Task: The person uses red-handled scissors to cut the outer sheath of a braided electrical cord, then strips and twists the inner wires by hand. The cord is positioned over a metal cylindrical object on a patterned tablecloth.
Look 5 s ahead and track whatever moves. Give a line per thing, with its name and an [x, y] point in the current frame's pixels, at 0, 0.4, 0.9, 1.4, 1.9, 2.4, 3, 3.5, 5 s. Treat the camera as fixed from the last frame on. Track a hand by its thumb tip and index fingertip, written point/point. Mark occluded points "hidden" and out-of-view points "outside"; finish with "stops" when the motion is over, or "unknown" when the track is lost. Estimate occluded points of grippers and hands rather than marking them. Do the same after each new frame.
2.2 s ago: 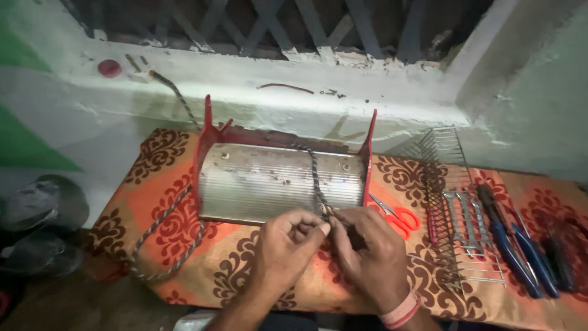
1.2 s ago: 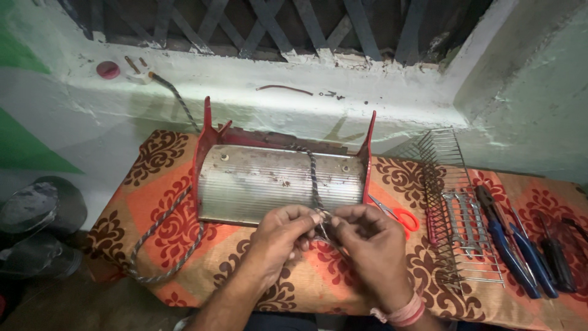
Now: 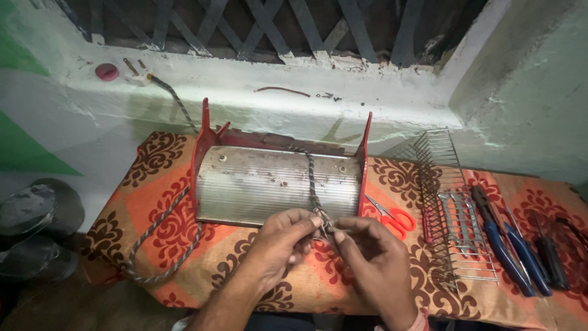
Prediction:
thin whitish wire piece: hidden hidden hidden hidden hidden hidden hidden [368, 321] [340, 309]
left hand: [317, 219]/[317, 226] [316, 219]/[318, 226] [317, 219]/[318, 225] [320, 222]/[321, 226] [318, 226]/[318, 223] [314, 217]/[318, 226] [316, 216]/[317, 225] [319, 221]/[320, 226] [305, 217]/[305, 219]
right hand: [340, 235]/[339, 222] [325, 246]/[334, 228] [328, 251]/[330, 239] [332, 241]/[343, 226] [331, 228]/[330, 218] [331, 223]/[331, 216] [374, 225]/[363, 218] [423, 254]/[412, 244] [380, 233]/[377, 223]

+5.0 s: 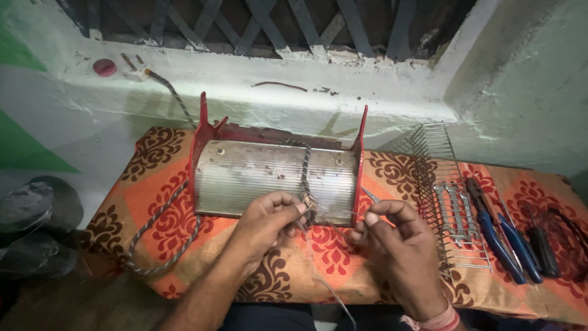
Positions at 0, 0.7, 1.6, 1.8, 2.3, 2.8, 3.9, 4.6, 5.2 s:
thin whitish wire piece: [336, 297] [320, 297] [319, 299] [319, 299] [320, 298] [317, 290] hidden hidden hidden
left hand: [302, 208]/[302, 210] [314, 227]/[312, 222] [326, 231]/[328, 235] [322, 232]/[325, 236] [331, 249]/[332, 245] [319, 236]/[308, 214] [324, 229]/[314, 212] [319, 220]/[308, 204] [319, 218]/[304, 205]
right hand: [375, 222]/[373, 213] [377, 228]/[373, 220] [360, 257]/[355, 236] [364, 263]/[359, 248] [369, 281]/[360, 268] [373, 259]/[372, 251] [329, 249]/[339, 233] [330, 240]/[332, 231] [330, 242]/[336, 233]

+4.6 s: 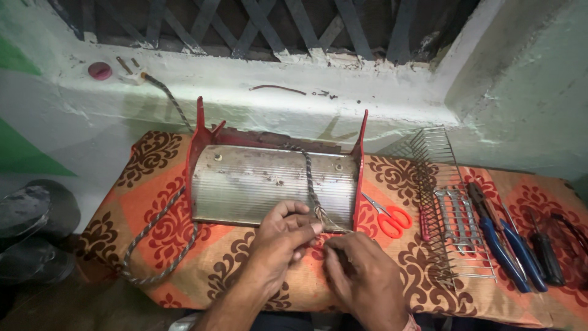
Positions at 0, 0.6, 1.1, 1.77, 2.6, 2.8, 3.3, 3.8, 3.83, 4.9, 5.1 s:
thin whitish wire piece: hidden hidden hidden hidden [346, 257] [355, 281] [346, 281] [342, 278] [342, 278] [332, 279] [334, 281]
left hand: [317, 227]/[306, 210] [318, 225]/[303, 212] [312, 223]/[304, 209] [315, 229]/[307, 214] [320, 216]/[309, 206] [318, 214]/[306, 203] [314, 224]/[309, 211] [342, 288]/[329, 267] [340, 287]/[327, 266] [337, 300]/[320, 276] [338, 305]/[320, 282]
right hand: [328, 249]/[331, 240] [329, 251]/[335, 241] [327, 251]/[337, 236] [331, 233]/[336, 228] [365, 230]/[338, 225] [381, 251]/[358, 246] [357, 277]/[349, 258] [352, 267]/[347, 245] [352, 267]/[346, 242] [337, 253]/[339, 226] [337, 246]/[342, 221]

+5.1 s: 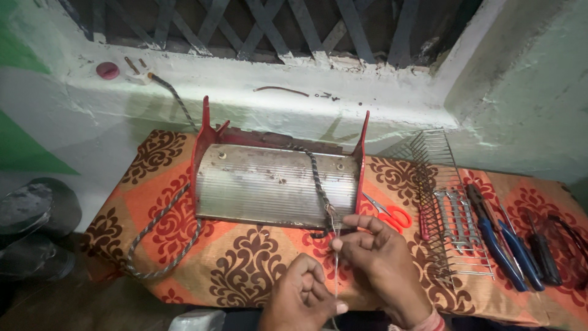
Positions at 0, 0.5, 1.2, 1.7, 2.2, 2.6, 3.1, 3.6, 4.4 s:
thin whitish wire piece: [336, 279] [335, 280] [339, 278] [340, 275] [342, 276] [342, 284] [342, 290] [333, 285] [318, 277]
left hand: [341, 304]/[322, 281] [347, 310]/[325, 285] [323, 231]/[313, 210] [327, 222]/[316, 204] [322, 222]/[313, 205] [325, 222]/[312, 204] [327, 220]/[322, 215] [325, 216]/[326, 216] [309, 217]/[310, 217]
right hand: [341, 245]/[345, 221] [332, 235]/[342, 217] [336, 234]/[342, 215] [337, 230]/[334, 226] [335, 229]/[330, 228] [334, 231]/[330, 228] [333, 233]/[330, 228] [328, 234]/[329, 222] [332, 220]/[338, 211]

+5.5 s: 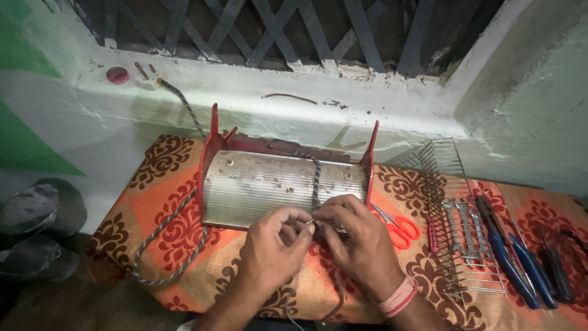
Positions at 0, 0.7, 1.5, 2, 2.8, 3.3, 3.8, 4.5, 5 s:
braided electrical cord: [316, 187] [316, 187] [318, 187] [320, 186] [321, 186] [322, 186] [321, 183] [321, 183] [331, 181]
thin whitish wire piece: [289, 294] [284, 292] [283, 293] [281, 289] hidden hidden hidden [279, 280] [260, 266]
left hand: [310, 230]/[308, 221] [309, 223]/[308, 223] [313, 222]/[309, 217] [302, 216]/[309, 209] [308, 222]/[306, 215] [308, 224]/[307, 218] [304, 219]/[304, 215] [304, 205]/[306, 204] [281, 206]/[283, 201]
right hand: [325, 228]/[319, 215] [331, 222]/[322, 214] [326, 222]/[326, 212] [330, 223]/[326, 211] [326, 219]/[323, 207] [325, 220]/[322, 209] [325, 220]/[320, 210] [327, 218]/[320, 210] [339, 207]/[337, 198]

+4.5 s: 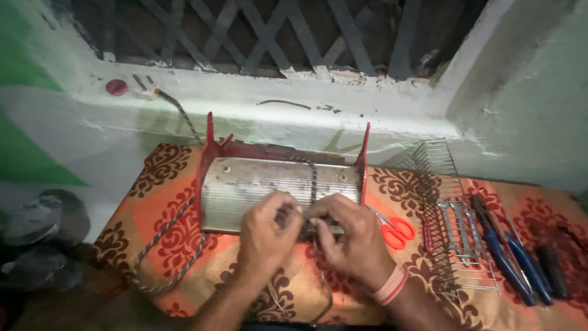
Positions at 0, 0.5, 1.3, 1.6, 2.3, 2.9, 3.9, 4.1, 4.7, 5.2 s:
thin whitish wire piece: [272, 283] [254, 270] [234, 246] [228, 248] stops
left hand: [298, 210]/[300, 208] [276, 211]/[279, 206] [286, 258]/[287, 237] [257, 238]/[248, 222] [306, 222]/[308, 216] [305, 225]/[301, 220] [317, 220]/[320, 223] [320, 223]/[321, 222] [317, 222]/[318, 220] [305, 218]/[307, 219]
right hand: [320, 222]/[313, 214] [332, 210]/[330, 202] [330, 214]/[331, 206] [329, 218]/[326, 208] [321, 222]/[312, 209] [321, 218]/[322, 210] [334, 219]/[331, 210] [335, 219]/[331, 210] [331, 220]/[330, 203] [326, 226]/[327, 216]

